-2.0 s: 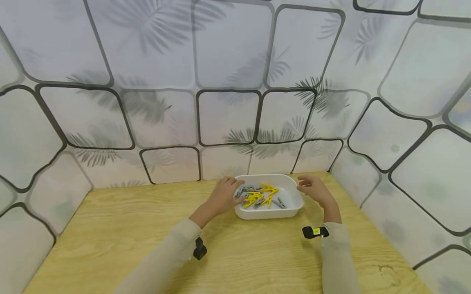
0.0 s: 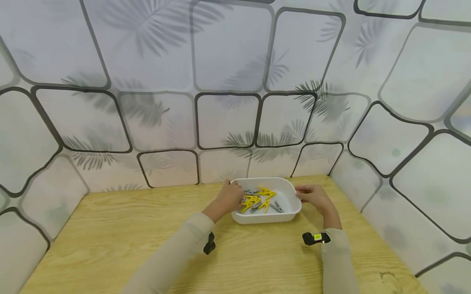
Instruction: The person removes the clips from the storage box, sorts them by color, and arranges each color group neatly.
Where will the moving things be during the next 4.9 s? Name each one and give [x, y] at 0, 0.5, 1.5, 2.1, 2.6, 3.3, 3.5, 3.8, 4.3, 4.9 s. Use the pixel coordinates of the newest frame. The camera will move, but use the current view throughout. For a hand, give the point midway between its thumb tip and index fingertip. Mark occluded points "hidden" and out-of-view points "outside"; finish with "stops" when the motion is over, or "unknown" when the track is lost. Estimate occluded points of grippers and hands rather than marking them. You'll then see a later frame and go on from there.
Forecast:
yellow clothespin: [248, 205] [248, 204] [193, 184] [157, 192] [151, 199] [148, 204] stops
left hand: [240, 204] [239, 201] [186, 190] [150, 200] [145, 207] [142, 212] [142, 213] [142, 213] [145, 204] [192, 188]

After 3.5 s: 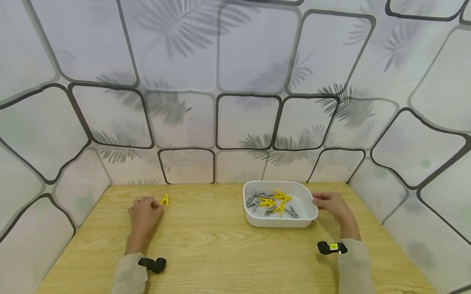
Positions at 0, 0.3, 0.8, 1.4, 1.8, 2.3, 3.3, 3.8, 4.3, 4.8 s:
left hand: [160, 208] [160, 208] [162, 199] [209, 187] [239, 185] [257, 197] [260, 202] [259, 203] [260, 202] [258, 196]

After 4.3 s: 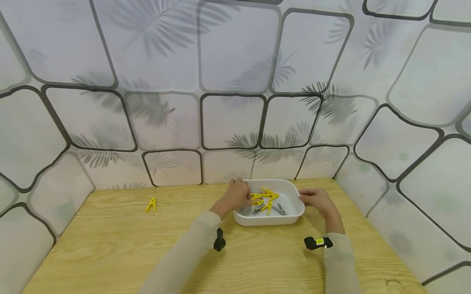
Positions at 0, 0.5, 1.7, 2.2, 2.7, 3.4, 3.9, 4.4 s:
yellow clothespin: [256, 196] [255, 191] [179, 178] [148, 183] [141, 196] [140, 204] stops
left hand: [249, 201] [246, 196] [176, 188] [146, 193] [141, 205] [142, 213] [140, 213] [137, 202]

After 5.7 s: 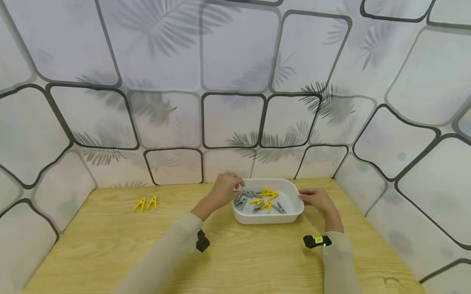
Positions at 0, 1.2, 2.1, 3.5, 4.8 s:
yellow clothespin: [257, 202] [257, 202] [257, 201] [206, 173] [164, 194]
left hand: [243, 190] [251, 201] [248, 201] [199, 179] [158, 201]

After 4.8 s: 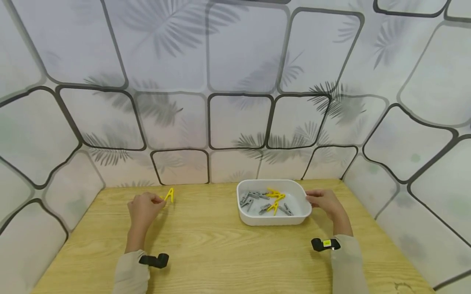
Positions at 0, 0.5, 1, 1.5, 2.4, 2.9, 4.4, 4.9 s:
left hand: [164, 202] [165, 205] [163, 208] [163, 208] [162, 199] [188, 191] [269, 206] [268, 208]

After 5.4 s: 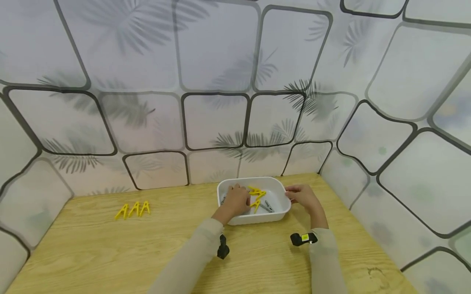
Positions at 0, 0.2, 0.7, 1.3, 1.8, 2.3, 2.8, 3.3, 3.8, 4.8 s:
yellow clothespin: [255, 205] [256, 204] [258, 202] [249, 190] [219, 177] [180, 179] [159, 189] [156, 196] [155, 199] [156, 204]
left hand: [248, 207] [249, 205] [250, 203] [241, 192] [211, 183] [173, 188] [153, 197] [150, 204] [151, 207] [151, 212]

